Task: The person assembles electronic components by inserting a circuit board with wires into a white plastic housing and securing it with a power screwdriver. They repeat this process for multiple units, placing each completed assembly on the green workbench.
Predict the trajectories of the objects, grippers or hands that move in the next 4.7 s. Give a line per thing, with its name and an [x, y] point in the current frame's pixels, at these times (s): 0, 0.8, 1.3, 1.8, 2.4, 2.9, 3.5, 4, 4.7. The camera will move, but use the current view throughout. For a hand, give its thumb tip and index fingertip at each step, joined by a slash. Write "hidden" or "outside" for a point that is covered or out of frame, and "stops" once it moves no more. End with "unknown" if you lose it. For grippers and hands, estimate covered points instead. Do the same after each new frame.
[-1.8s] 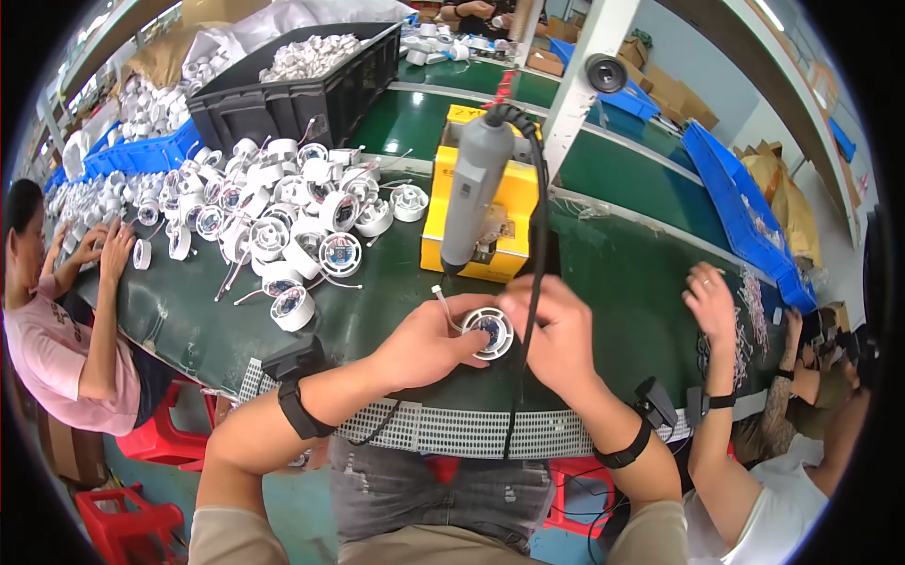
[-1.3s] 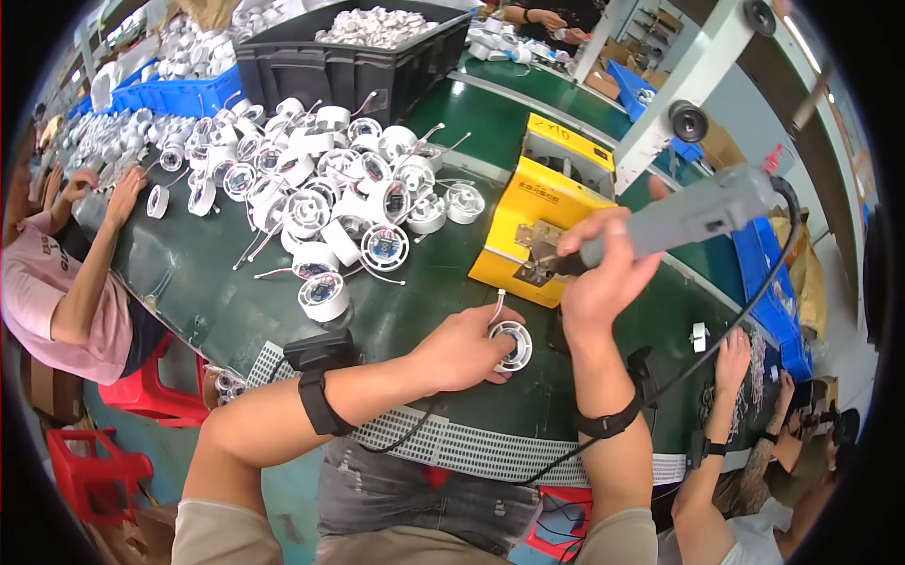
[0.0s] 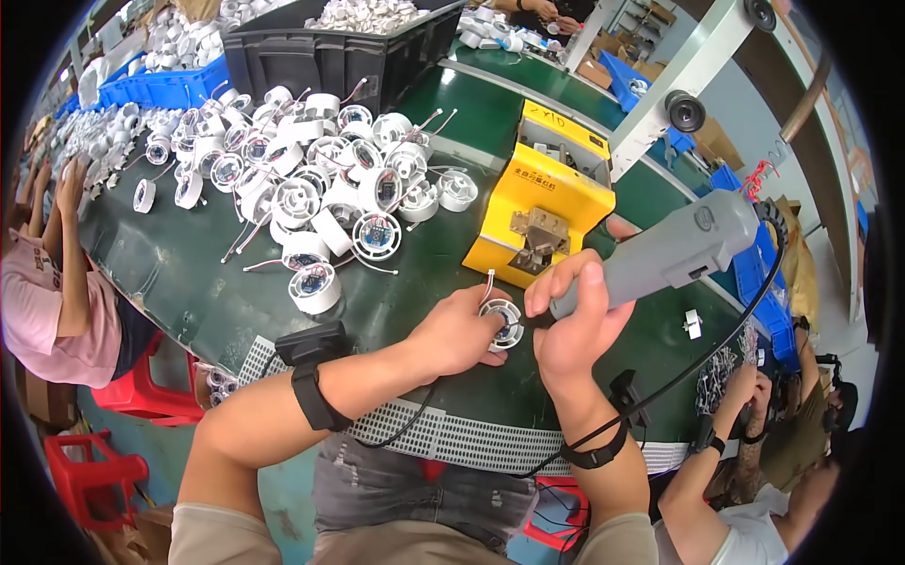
gray power screwdriver: [658, 258] [649, 266] [599, 211] stops
round white housing with wired circuit board: [499, 323] [498, 321] [326, 145] hidden hidden hidden hidden hidden hidden
round white housing with wired circuit board: [692, 323] [692, 323] [709, 334] [685, 304] [563, 313] [552, 296] [544, 307] [543, 324] [555, 328]
left hand: [503, 317]/[506, 308] [502, 314]/[508, 307] [351, 165]/[310, 115] [465, 356]/[473, 343] [445, 269]/[476, 233] [461, 270]/[502, 236] [485, 288]/[531, 268] [507, 318]/[543, 274] [521, 316]/[542, 254]
right hand: [592, 261]/[609, 217] [562, 280]/[578, 236] [662, 294]/[687, 285] [652, 295]/[672, 295] [471, 343]/[520, 296] [525, 315]/[541, 296] [537, 324]/[541, 306] [524, 331]/[533, 309] [528, 313]/[549, 285]

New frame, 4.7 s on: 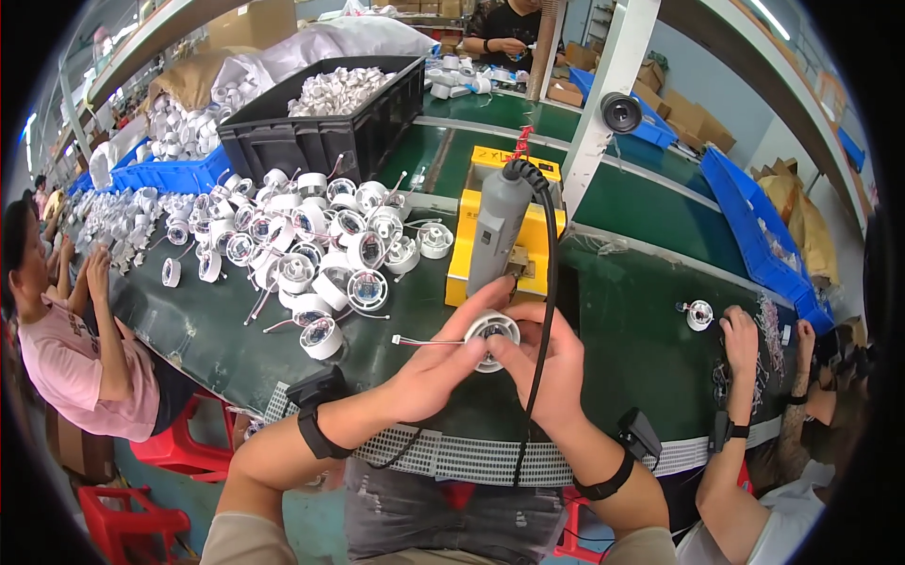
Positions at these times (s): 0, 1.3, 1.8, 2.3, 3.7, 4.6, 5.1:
gray power screwdriver: [496, 230] [568, 180] [576, 271] [562, 273] [499, 235] stops
round white housing with wired circuit board: [492, 342] [481, 357] [479, 353] [476, 354] hidden hidden hidden
round white housing with wired circuit board: [699, 315] [699, 315] [699, 315] [699, 315] [515, 385] [492, 325] [509, 345]
left hand: [482, 339]/[498, 282] [491, 349]/[498, 339] [489, 345]/[497, 341] [487, 345]/[493, 342] [474, 325]/[508, 353] [465, 324]/[494, 290] [493, 357]/[518, 308]
right hand: [496, 336]/[514, 308] [540, 194]/[548, 171] [545, 287]/[547, 248] [520, 295]/[526, 255] [526, 402]/[512, 328] [531, 363]/[541, 338] [534, 358]/[533, 345]

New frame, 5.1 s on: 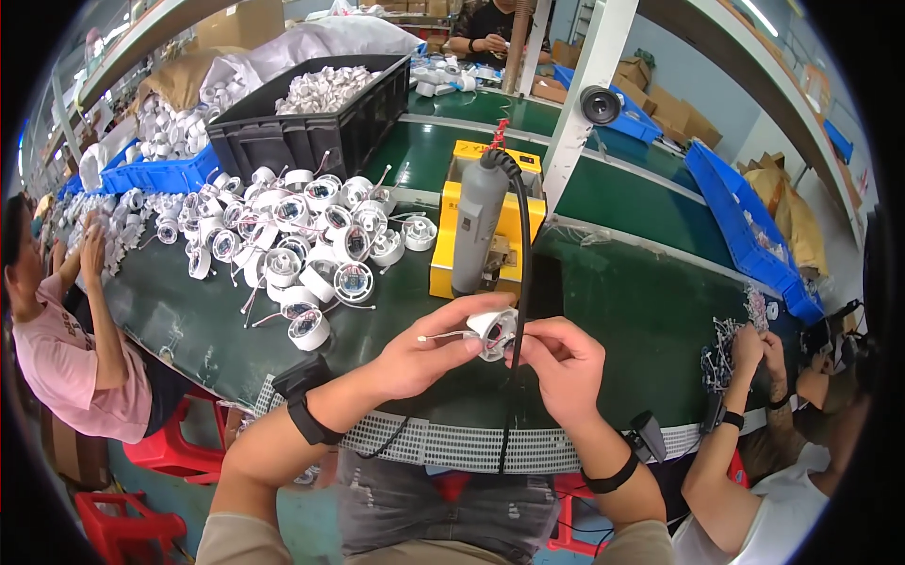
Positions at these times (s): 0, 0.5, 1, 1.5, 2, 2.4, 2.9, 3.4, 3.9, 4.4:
gray power screwdriver: [477, 226] [477, 226] [477, 226] [477, 226] [477, 226] [479, 224] [576, 173] [568, 176] [572, 248] [552, 247]
round white housing with wired circuit board: [493, 332] [499, 342] [489, 346] [479, 350] [474, 347] [463, 345] stops
left hand: [478, 342]/[501, 295] [490, 359]/[511, 300] [496, 351]/[510, 317] [492, 351]/[507, 323] [487, 347]/[500, 325] [478, 343]/[486, 327] [479, 342]/[486, 327] [478, 340]/[485, 327] [475, 331]/[483, 321] [476, 332]/[484, 323]
right hand: [519, 343]/[517, 330] [512, 343]/[531, 325] [506, 341]/[518, 325] [500, 348]/[509, 326] [504, 343]/[512, 327] [449, 280]/[483, 215] [534, 177]/[549, 154] [520, 186]/[536, 166] [523, 259]/[538, 226] [501, 265]/[519, 232]

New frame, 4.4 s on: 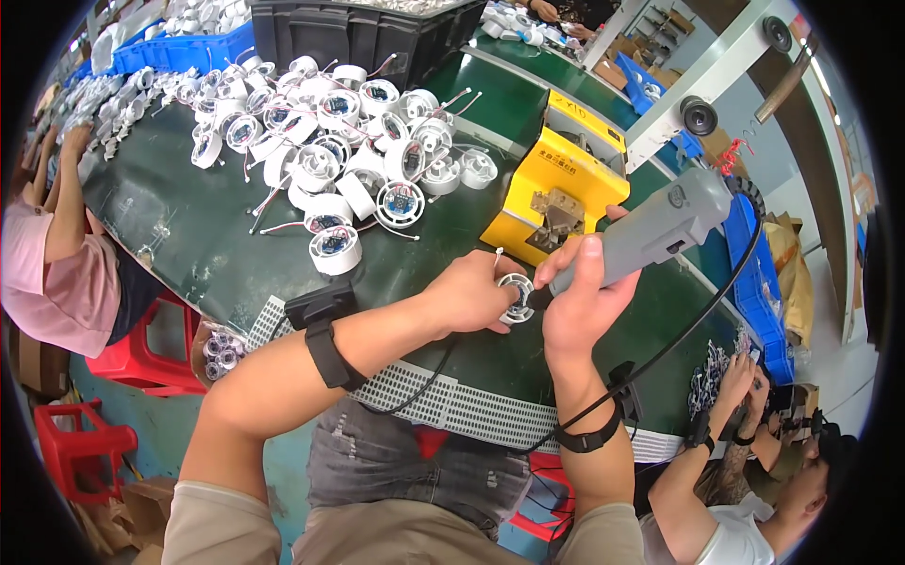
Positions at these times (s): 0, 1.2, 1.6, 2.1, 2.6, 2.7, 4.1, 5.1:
gray power screwdriver: [643, 236] [649, 245] [641, 244] [622, 244] [590, 197] stops
round white housing with wired circuit board: [515, 298] [517, 298] [513, 298] [444, 190] hidden hidden hidden hidden
round white housing with wired circuit board: hidden [691, 316] [691, 316] [691, 316] [683, 316] [678, 313] [552, 299] [556, 315]
left hand: [518, 293]/[522, 284] [518, 292]/[522, 284] [515, 291]/[519, 282] [448, 205]/[455, 165] [484, 253]/[491, 233] [502, 296]/[506, 279] [548, 289]/[571, 268] [567, 324]/[576, 273]
right hand: [592, 236]/[610, 208] [607, 238]/[618, 209] [595, 245]/[605, 211] [632, 273]/[639, 226] [668, 319]/[696, 299] [665, 318]/[690, 292] [573, 343]/[571, 328] [555, 318]/[573, 300]

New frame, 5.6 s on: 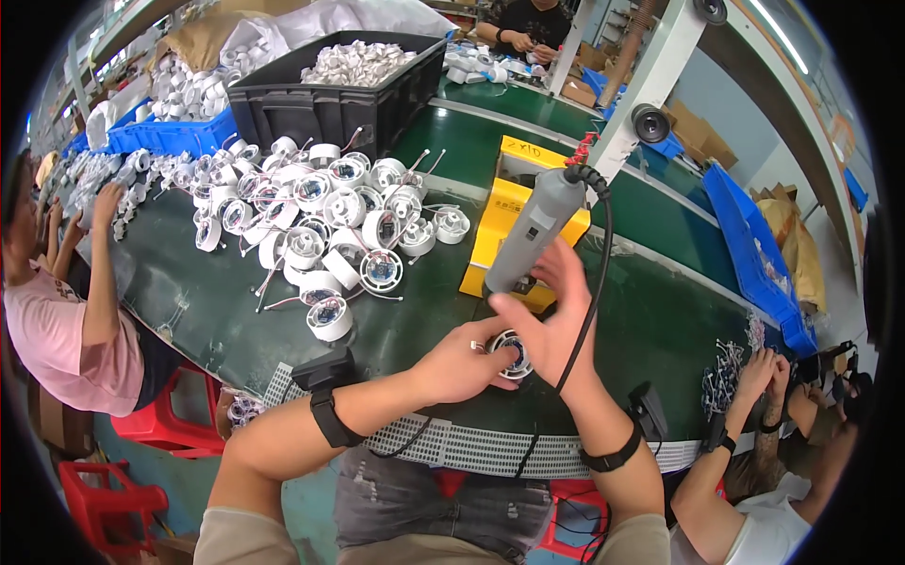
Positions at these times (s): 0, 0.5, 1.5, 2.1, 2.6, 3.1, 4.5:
gray power screwdriver: [533, 230] [630, 192] [633, 268] [614, 279] [607, 283] [532, 234] [532, 234]
round white housing with wired circuit board: [511, 355] [503, 354] [502, 347] [499, 349] [494, 337] hidden hidden
round white housing with wired circuit board: hidden hidden [689, 322] [689, 322] [689, 322] [685, 316] [531, 334]
left hand: [522, 351]/[530, 331] [507, 350]/[514, 337] [505, 340]/[511, 332] [505, 341]/[512, 336] [492, 330]/[495, 313] [437, 270]/[429, 246] [503, 331]/[526, 298]
right hand: [512, 291]/[549, 234] [598, 188]/[601, 163] [596, 268]/[590, 240] [573, 286]/[570, 257] [601, 321]/[574, 261] [668, 315]/[704, 307] [556, 353]/[558, 342]

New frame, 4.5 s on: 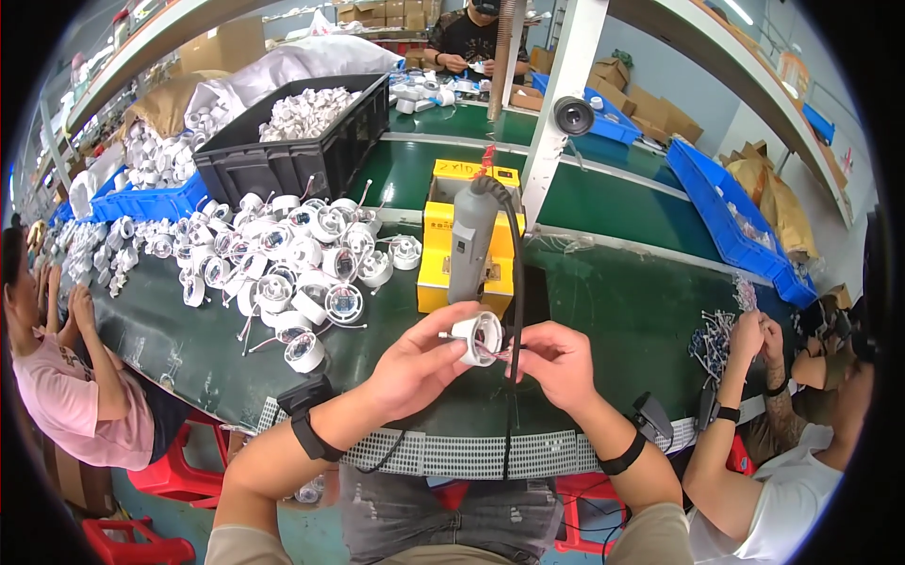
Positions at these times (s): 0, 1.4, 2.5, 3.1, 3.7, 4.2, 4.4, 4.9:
gray power screwdriver: [471, 243] [471, 243] [541, 201] [568, 252] [553, 260] [531, 247] [443, 236] [391, 225]
round white housing with wired circuit board: [478, 339] [470, 359] [454, 349] [454, 340] [454, 344] [450, 343] [412, 319] [308, 249]
left hand: [455, 341]/[474, 307] [478, 354]/[485, 335] [459, 344]/[467, 336] [459, 335]/[468, 327] [457, 334]/[466, 327] [457, 333]/[465, 326] [439, 334]/[449, 324] [309, 249]/[281, 204]
right hand: [516, 354]/[516, 344] [470, 304]/[508, 252] [503, 215]/[508, 197] [512, 273]/[512, 242] [493, 280]/[498, 252] [470, 284]/[477, 259] [433, 292]/[453, 256] [609, 369]/[650, 331]

